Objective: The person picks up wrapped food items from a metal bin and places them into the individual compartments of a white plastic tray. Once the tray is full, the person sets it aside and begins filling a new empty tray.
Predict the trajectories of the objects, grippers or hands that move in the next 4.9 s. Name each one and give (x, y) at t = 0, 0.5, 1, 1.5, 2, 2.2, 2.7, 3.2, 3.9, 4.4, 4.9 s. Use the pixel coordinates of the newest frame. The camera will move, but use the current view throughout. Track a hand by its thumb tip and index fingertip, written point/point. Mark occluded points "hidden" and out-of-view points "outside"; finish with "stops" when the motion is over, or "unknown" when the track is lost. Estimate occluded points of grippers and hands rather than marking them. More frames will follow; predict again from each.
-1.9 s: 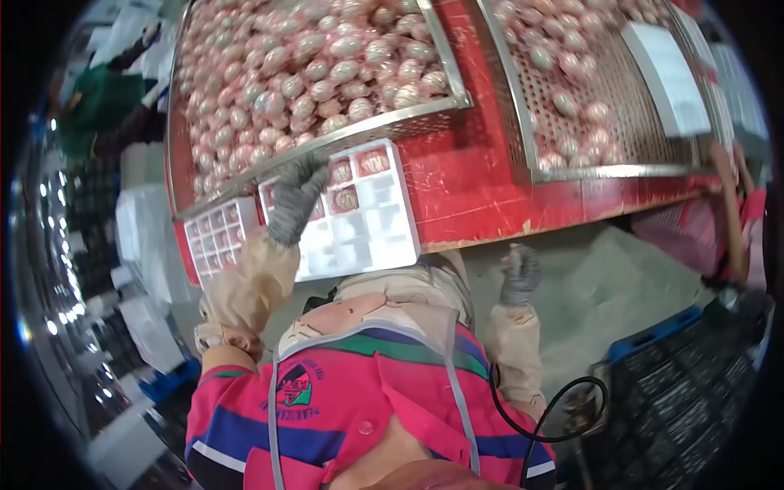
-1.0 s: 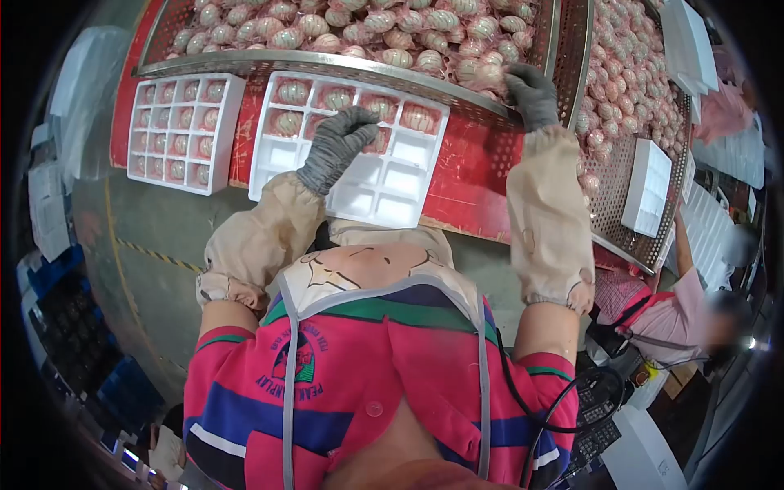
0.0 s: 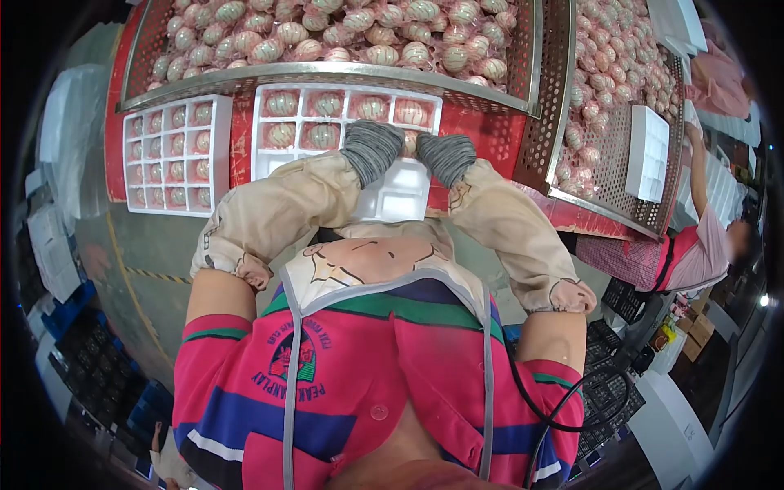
egg in red-printed wrapper: hidden hidden (421, 20) (412, 174) (449, 211) (457, 245) (485, 231) hidden hidden hidden hidden
left hand: (389, 146)/(388, 143) (419, 19)/(423, 7) (401, 4)/(406, 2) (396, 161)/(393, 163) (426, 206)/(433, 197) (448, 225)/(455, 219) (427, 207)/(435, 200) (429, 28)/(438, 6) (412, 191)/(423, 167) (386, 188)/(390, 168) (391, 177)/(388, 173)
right hand: (427, 154)/(431, 148) (411, 152)/(424, 143) (444, 188)/(447, 175) (430, 193)/(437, 171) (467, 214)/(465, 179) (453, 257)/(450, 232) (491, 228)/(488, 222) (452, 229)/(448, 226) (457, 201)/(460, 188) (416, 192)/(424, 174) (424, 189)/(427, 171)

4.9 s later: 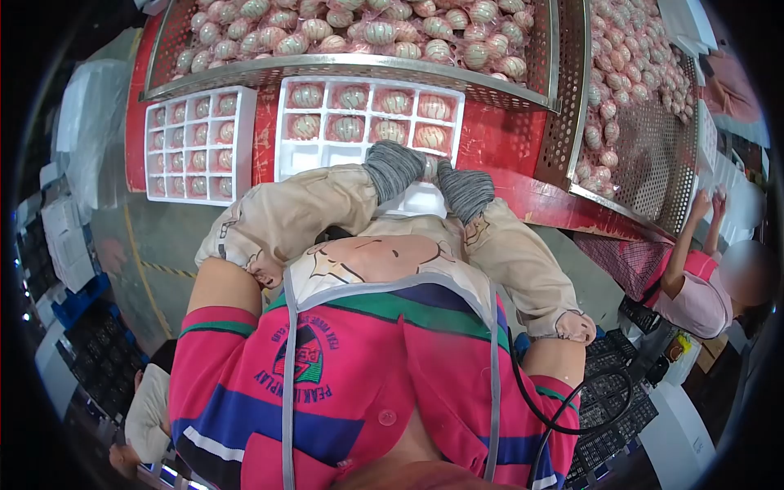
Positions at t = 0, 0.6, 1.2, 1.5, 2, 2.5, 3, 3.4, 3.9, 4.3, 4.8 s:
egg in red-printed wrapper: hidden hidden (390, 138) (385, 163) (386, 164) (380, 162) stops
egg in red-printed wrapper: hidden hidden hidden hidden hidden hidden (319, 67) (333, 159) (332, 162) (335, 161) (327, 160)
left hand: (414, 170)/(412, 166) (416, 35)/(413, 18) (363, 139)/(366, 137) (363, 174)/(364, 160) (368, 170)/(367, 162) (358, 3)/outside (330, 85)/(327, 59) (336, 174)/(335, 140) (323, 172)/(321, 155) (321, 167)/(320, 161) outside
right hand: (447, 182)/(450, 164) (435, 181)/(445, 168) (415, 208)/(426, 190) (397, 181)/(408, 155) (403, 171)/(405, 158) (392, 169)/(403, 157) (389, 171)/(398, 158) (347, 171)/(350, 145) (344, 171)/(353, 153) (346, 166)/(355, 148) (341, 163)/(351, 148)

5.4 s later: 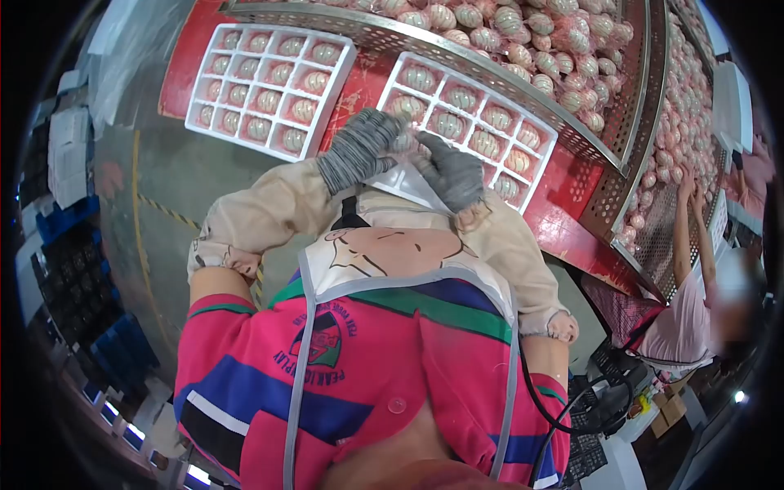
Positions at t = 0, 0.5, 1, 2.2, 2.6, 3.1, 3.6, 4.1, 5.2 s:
egg in red-printed wrapper: hidden hidden hidden hidden hidden (506, 11) (425, 189) stops
left hand: (392, 158)/(405, 126) (379, 139)/(381, 120) outside (369, 176)/(368, 155) (368, 170)/(362, 164) (371, 172)/(366, 159) (408, 204)/(412, 178) (409, 196)/(412, 174) (401, 184)/(402, 182)
right hand: (417, 155)/(425, 137) (404, 145)/(419, 140) (405, 149)/(416, 142) (396, 179)/(400, 169) (406, 156)/(407, 152) (504, 30)/(510, 32) (441, 183)/(446, 184) (441, 198)/(447, 178) (536, 40)/(539, 26)

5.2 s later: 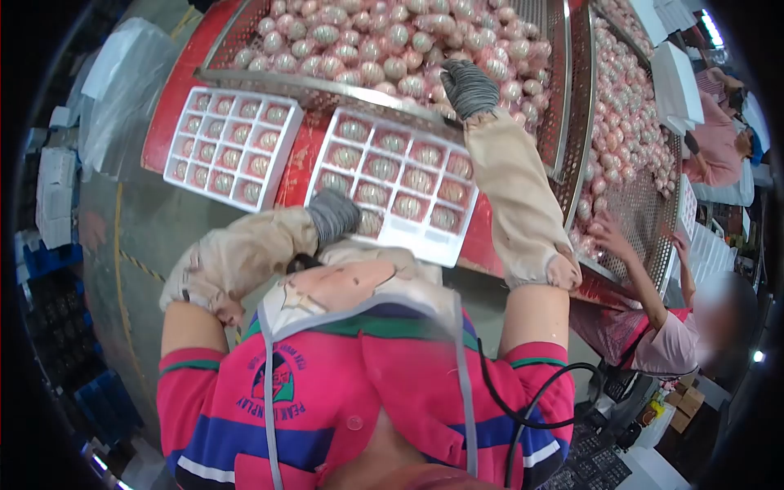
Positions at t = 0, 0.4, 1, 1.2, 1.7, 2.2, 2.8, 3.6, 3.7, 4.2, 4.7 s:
egg in red-printed wrapper: hidden (460, 53) (409, 234) (406, 235) (400, 234) (401, 234) (401, 234) hidden hidden hidden hidden
egg in red-printed wrapper: hidden hidden hidden hidden hidden hidden (454, 239) (441, 246) (447, 236) (446, 237) (529, 314)
left hand: (344, 224)/(345, 223) (345, 204)/(346, 188) (401, 245)/(404, 223) (395, 242)/(398, 222) (386, 233)/(379, 229) (386, 220)/(390, 205) (427, 223)/(433, 208) (428, 257)/(439, 227) (437, 249)/(445, 224) (437, 243)/(435, 232) (431, 236)/(437, 221)
right hand: (443, 75)/(445, 63) (466, 57)/(470, 56) (426, 256)/(433, 250) (417, 248)/(424, 231) (414, 237)/(419, 236) (497, 100)/(513, 82) (451, 252)/(446, 228) (451, 259)/(455, 241) (454, 252)/(460, 239) (467, 245)/(468, 240) (532, 326)/(527, 323)

